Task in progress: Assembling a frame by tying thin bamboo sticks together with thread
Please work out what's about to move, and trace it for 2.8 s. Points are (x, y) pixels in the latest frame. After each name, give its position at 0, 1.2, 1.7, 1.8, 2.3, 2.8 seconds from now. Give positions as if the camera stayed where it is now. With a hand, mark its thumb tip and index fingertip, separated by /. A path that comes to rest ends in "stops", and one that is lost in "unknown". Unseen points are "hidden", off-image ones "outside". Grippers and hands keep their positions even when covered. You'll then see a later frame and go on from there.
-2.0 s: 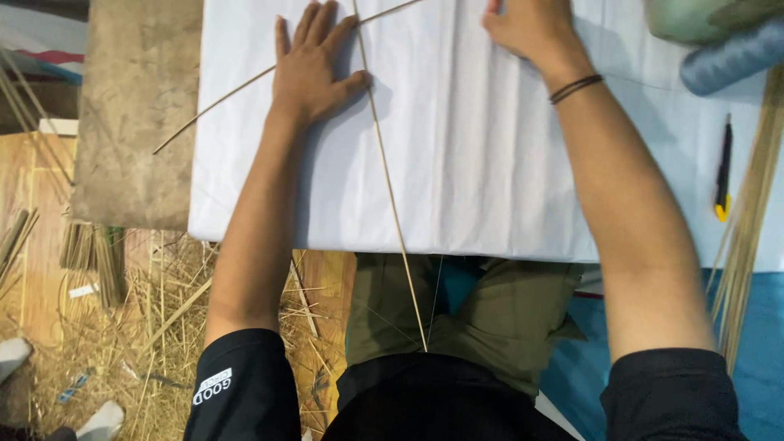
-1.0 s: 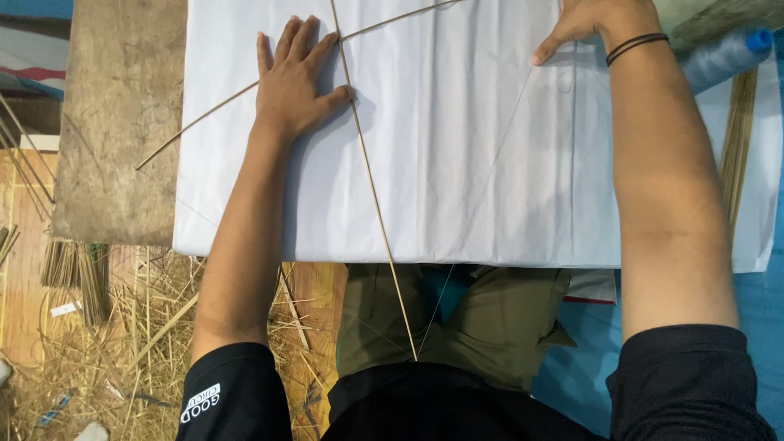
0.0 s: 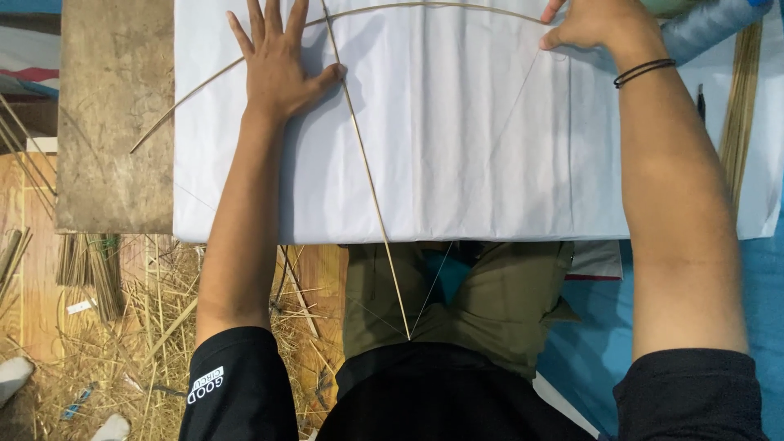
right hand: (538, 45)/(547, 26) (554, 47)/(556, 30) (551, 46)/(551, 39) (553, 45)/(550, 42) (555, 44)/(552, 46) (562, 35)/(567, 43)

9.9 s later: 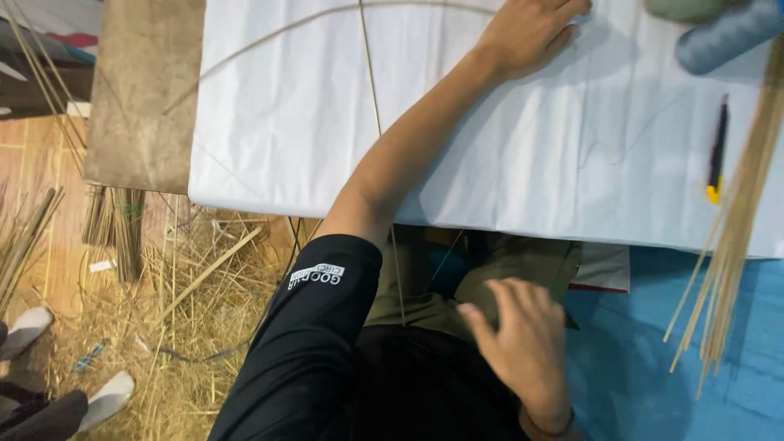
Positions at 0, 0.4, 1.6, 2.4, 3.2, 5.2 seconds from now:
bamboo kite frame with thread: (372, 92) (379, 129) (425, 155) (454, 77) (475, 73) (432, 225)
right hand: (464, 308)/(486, 287) (387, 321)/(375, 319) (403, 331)/(397, 355) (401, 342)/(398, 365) (412, 352)/(405, 376) outside

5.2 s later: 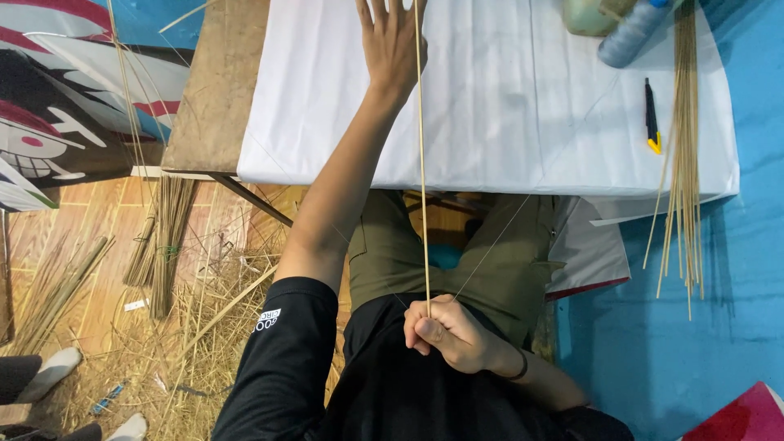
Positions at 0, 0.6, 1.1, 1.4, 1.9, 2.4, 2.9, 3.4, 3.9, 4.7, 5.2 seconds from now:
bamboo kite frame with thread: (420, 92) (416, 129) (413, 135) (413, 137) stops
right hand: (419, 325)/(408, 345) (420, 324)/(404, 344) (416, 326)/(402, 345) (424, 321)/(410, 343) (433, 313)/(416, 339) (430, 316)/(414, 343) (422, 321)/(409, 346) stops

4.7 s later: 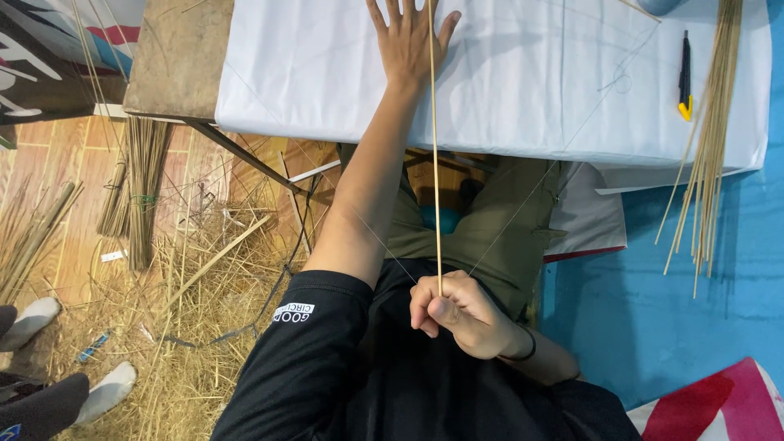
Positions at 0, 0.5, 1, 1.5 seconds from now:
bamboo kite frame with thread: (434, 92) (434, 92) (433, 90) (443, 23)
right hand: (434, 305)/(415, 326) (434, 304)/(414, 324) (430, 299)/(410, 320) (416, 231)/(408, 257)

